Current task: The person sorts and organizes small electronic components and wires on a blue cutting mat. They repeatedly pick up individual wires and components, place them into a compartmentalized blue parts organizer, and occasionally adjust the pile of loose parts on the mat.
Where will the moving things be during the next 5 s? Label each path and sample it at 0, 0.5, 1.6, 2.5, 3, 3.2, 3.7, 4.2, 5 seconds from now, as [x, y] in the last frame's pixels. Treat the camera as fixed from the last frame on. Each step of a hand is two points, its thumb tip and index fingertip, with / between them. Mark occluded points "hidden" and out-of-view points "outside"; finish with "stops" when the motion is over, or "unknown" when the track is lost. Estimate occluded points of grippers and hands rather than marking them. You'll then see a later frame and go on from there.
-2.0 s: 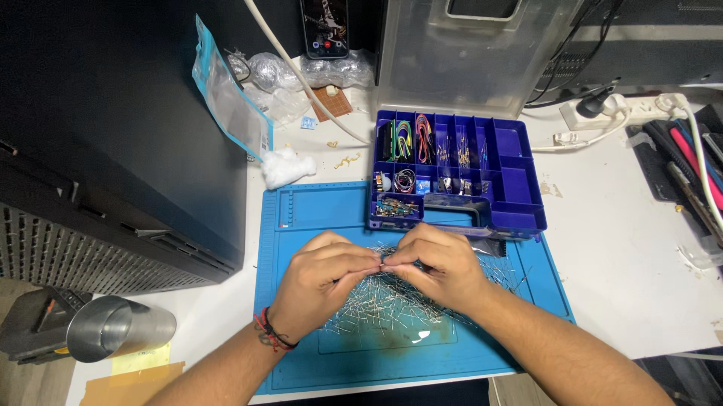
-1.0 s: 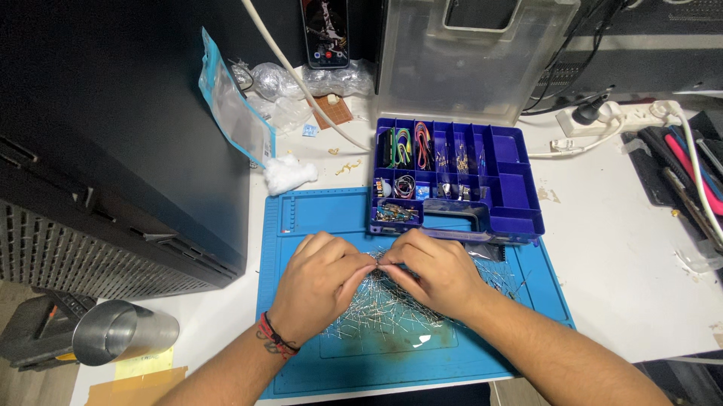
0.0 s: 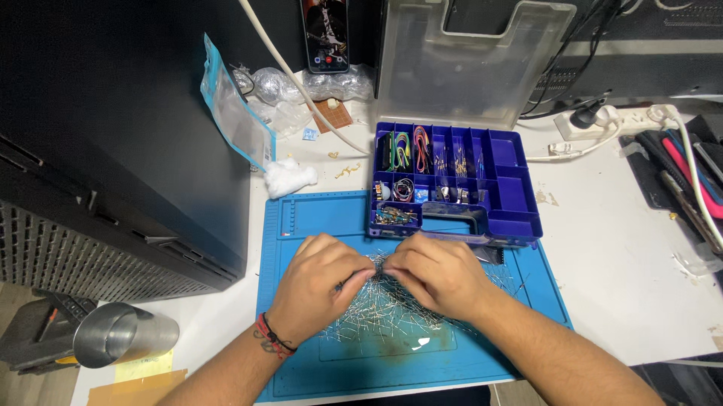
small wire-lead component: [378, 268] [472, 156] hidden hidden hidden hidden hidden hidden hidden
small wire-lead component: hidden hidden hidden hidden [383, 278] [383, 271] [384, 268] [388, 264] [379, 274]
left hand: [371, 272]/[371, 271] [371, 271]/[370, 259] [389, 324]/[393, 307] [375, 288]/[378, 271] [376, 282]/[378, 280] [373, 278]/[377, 276] [371, 275]/[373, 273] [377, 282]/[376, 258] [374, 279]/[374, 276]
right hand: [389, 269]/[388, 266] [482, 158]/[484, 156] [423, 232]/[435, 242] [401, 286]/[403, 288] [391, 281]/[392, 276] [392, 280]/[387, 264] [396, 268]/[396, 263] [398, 267]/[399, 266] [387, 274]/[389, 269]

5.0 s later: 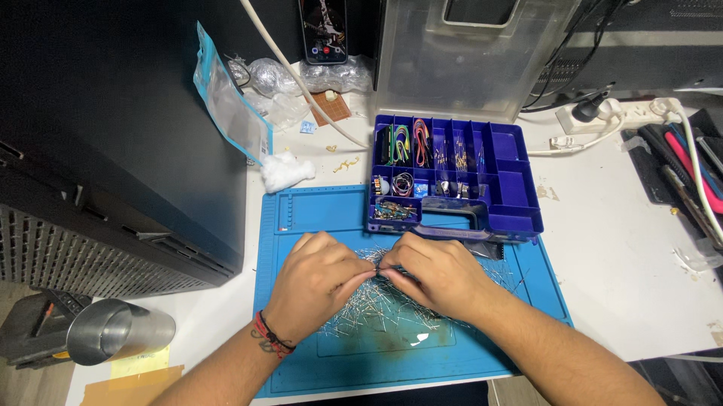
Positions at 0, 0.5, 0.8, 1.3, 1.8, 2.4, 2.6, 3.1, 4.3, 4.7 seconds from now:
left hand: [373, 275]/[372, 272] [375, 278]/[373, 276] [372, 276]/[372, 276] [368, 270]/[370, 268] [372, 273]/[372, 272] [371, 272]/[372, 268] [370, 273]/[375, 270] [371, 271]/[375, 270] [380, 289]/[379, 275] [380, 288]/[379, 275]
right hand: [386, 270]/[387, 265] [387, 269]/[387, 268] [387, 267]/[390, 269] [390, 261]/[391, 259] [390, 266]/[389, 263] [389, 267]/[390, 265] [384, 273]/[382, 260] [387, 270]/[385, 269] [434, 263]/[434, 255] [437, 317]/[435, 289]

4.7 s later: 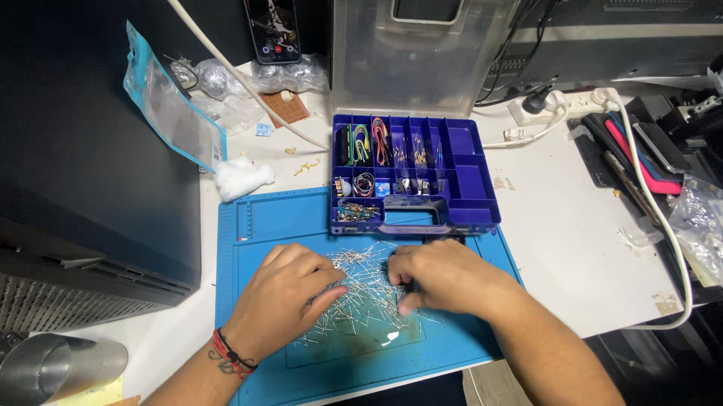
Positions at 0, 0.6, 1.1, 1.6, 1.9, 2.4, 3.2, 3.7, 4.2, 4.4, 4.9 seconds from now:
small wire-lead component: hidden [369, 265] [424, 180] hidden hidden hidden hidden hidden hidden hidden hidden
small wire-lead component: hidden hidden hidden hidden hidden hidden [396, 288] [416, 196] hidden hidden hidden
left hand: [346, 293]/[344, 280] [347, 293]/[346, 274] [345, 295]/[344, 276] [344, 296]/[343, 278] [354, 328]/[354, 296] [339, 300]/[336, 273] [342, 300]/[339, 278] [342, 299]/[338, 279] [332, 292]/[334, 271] [326, 284]/[330, 265] [324, 277]/[321, 281]
right hand: [405, 315]/[402, 287] [374, 269]/[377, 267] [436, 180]/[431, 183] [490, 138]/[493, 119] [430, 188]/[427, 171] [379, 302]/[358, 263] [410, 291]/[411, 291] [420, 198]/[424, 197] [398, 212]/[392, 199] [361, 280]/[346, 260] [347, 278]/[347, 273]

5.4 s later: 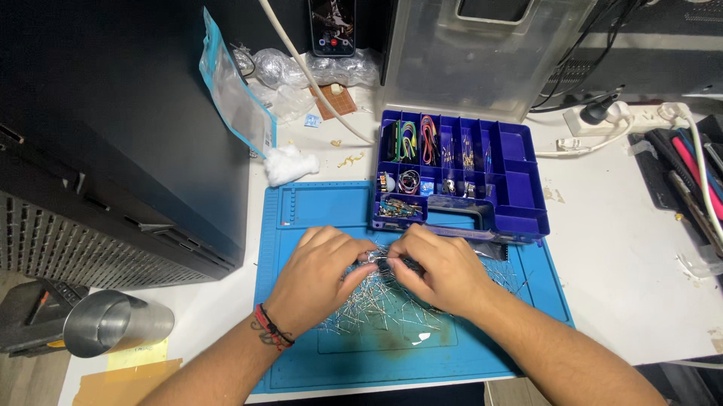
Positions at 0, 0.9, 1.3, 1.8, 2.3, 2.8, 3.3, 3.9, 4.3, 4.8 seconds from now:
small wire-lead component: [382, 257] [381, 272] [380, 269] [375, 275] [379, 272] [381, 271] [381, 271] [383, 265] [460, 186] hidden
left hand: [373, 266]/[372, 254] [373, 273]/[374, 275] [374, 268]/[375, 269] [366, 279]/[363, 281] [373, 271]/[371, 271] [375, 272]/[374, 272] [371, 269]/[369, 274] [371, 262]/[374, 263] [355, 248]/[358, 243] [330, 246]/[346, 244]
right hand: [393, 263]/[394, 259] [384, 275]/[390, 271] [384, 271]/[387, 268] [380, 274]/[389, 275] [382, 281]/[390, 266] [384, 274]/[387, 270] [389, 268]/[390, 270] [391, 265]/[390, 262] [466, 184]/[473, 184] [484, 154]/[494, 134]

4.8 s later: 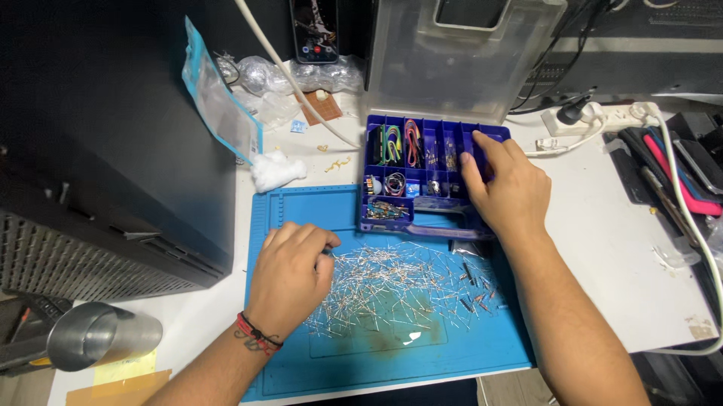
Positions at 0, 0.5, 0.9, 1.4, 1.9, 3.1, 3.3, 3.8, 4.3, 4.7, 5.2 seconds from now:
small wire-lead component: hidden hidden hidden [367, 261] [371, 266] [369, 262] [371, 265] [366, 260] [369, 254] [370, 262] [392, 234]
left hand: [318, 250]/[335, 247] [346, 281]/[344, 277] [353, 266]/[347, 273] [359, 267]/[367, 258] [370, 275]/[370, 264] [369, 274]/[363, 260] [373, 277]/[367, 261] [360, 265]/[365, 262] [354, 261]/[360, 256] [360, 263]/[367, 260] [356, 260]/[359, 240]
right hand: [465, 155]/[475, 135] [401, 234]/[393, 223] [375, 272]/[372, 258] [374, 267]/[373, 265] [374, 266]/[376, 263] [376, 264]/[377, 260] [376, 264]/[378, 261] [381, 255]/[378, 262] [377, 256]/[375, 248] [374, 259]/[377, 261] [399, 236]/[398, 239]

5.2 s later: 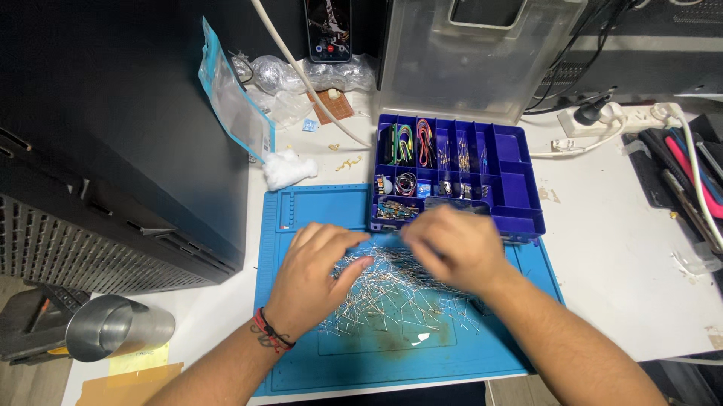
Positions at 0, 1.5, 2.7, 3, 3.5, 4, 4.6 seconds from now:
left hand: [366, 259]/[369, 240] [330, 273]/[338, 257] [365, 264]/[365, 265] [360, 258]/[363, 257] [371, 272]/[375, 264] stops
right hand: [409, 236]/[408, 240] [395, 256]/[385, 245] [380, 268]/[381, 261] [386, 258]/[389, 258] [383, 268]/[389, 268] stops

